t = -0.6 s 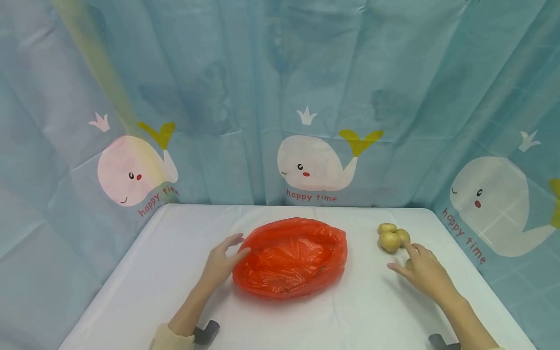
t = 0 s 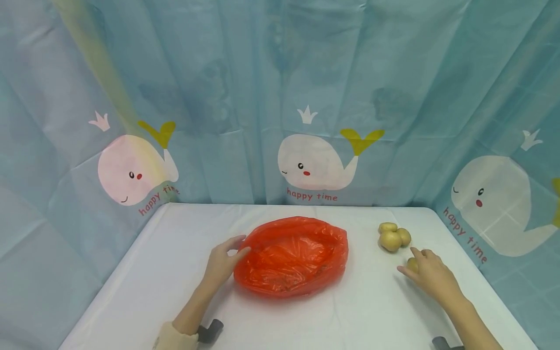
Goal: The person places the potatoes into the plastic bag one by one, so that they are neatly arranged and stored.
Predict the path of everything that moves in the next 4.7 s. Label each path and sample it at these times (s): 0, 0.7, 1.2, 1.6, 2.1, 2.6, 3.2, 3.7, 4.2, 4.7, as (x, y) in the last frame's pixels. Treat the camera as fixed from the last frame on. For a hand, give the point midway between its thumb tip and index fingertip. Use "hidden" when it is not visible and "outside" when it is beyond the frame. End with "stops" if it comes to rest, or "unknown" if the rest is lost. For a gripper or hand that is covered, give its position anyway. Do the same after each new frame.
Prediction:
small yellow potato: (415, 265) (415, 266) (415, 266) (415, 265) (415, 265) (415, 264) (412, 263) (407, 261) (401, 256) (389, 248)
right hand: (403, 262) (411, 268) (413, 268) (413, 267) (413, 267) (412, 268) (409, 265) (403, 262) (397, 258) (385, 249)

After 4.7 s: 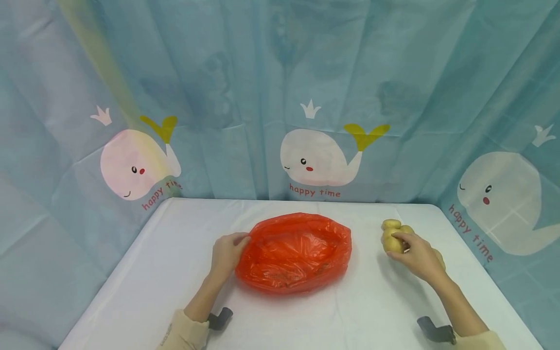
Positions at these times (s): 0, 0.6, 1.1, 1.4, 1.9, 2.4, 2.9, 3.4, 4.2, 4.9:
small yellow potato: (393, 246) (376, 237) (366, 231) (359, 226) (348, 223) (336, 223) (323, 223) (306, 225) (284, 237) (274, 244)
right hand: (388, 247) (370, 237) (358, 230) (352, 228) (341, 225) (328, 224) (313, 225) (297, 228) (273, 241) (261, 247)

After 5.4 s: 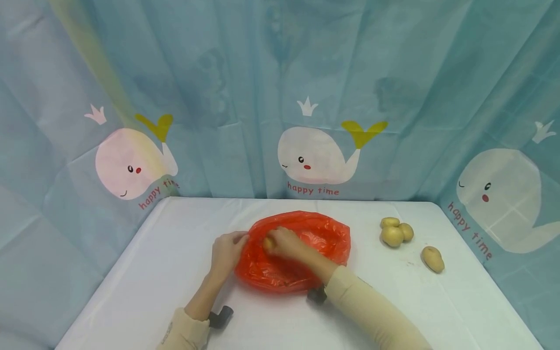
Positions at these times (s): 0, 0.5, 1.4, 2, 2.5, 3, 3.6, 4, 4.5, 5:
right hand: (258, 247) (259, 247) (279, 241) (293, 237) (317, 229) (342, 227) (367, 224) (378, 224) (393, 227) (408, 233)

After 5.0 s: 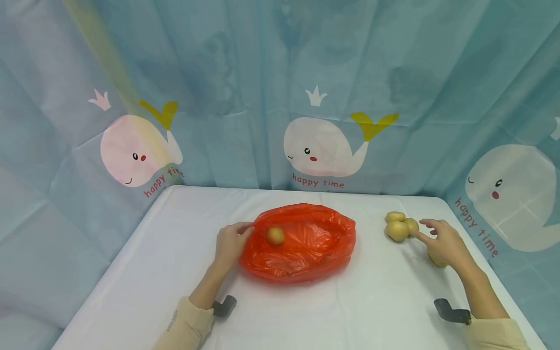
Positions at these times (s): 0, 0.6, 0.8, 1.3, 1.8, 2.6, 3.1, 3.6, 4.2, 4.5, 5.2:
right hand: (414, 229) (425, 241) (429, 244) stops

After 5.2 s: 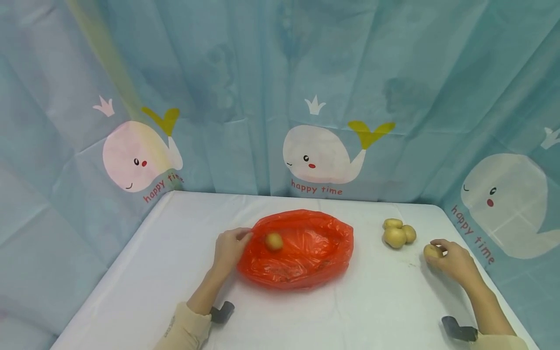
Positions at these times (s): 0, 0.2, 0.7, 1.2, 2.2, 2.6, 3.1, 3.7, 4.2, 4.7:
oblong yellow potato: (433, 254) (433, 252) (429, 248) (426, 243) (412, 233) (409, 230) (403, 228) (392, 225) (377, 223) (360, 221)
right hand: (429, 252) (428, 251) (423, 247) (419, 243) (406, 233) (403, 231) (395, 227) (383, 224) (369, 223) (351, 221)

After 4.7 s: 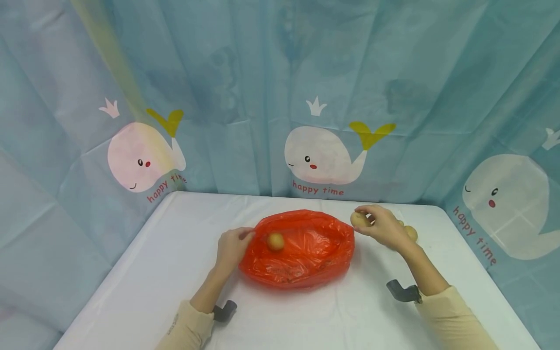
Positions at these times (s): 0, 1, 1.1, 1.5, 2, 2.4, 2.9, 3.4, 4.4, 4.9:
oblong yellow potato: (361, 222) (326, 221) (323, 222) (314, 227) (308, 228) (302, 232) (294, 238) stops
right hand: (352, 221) (316, 222) (314, 223) (304, 227) (297, 230) (291, 233) (281, 240) (279, 239) (282, 240) (288, 238)

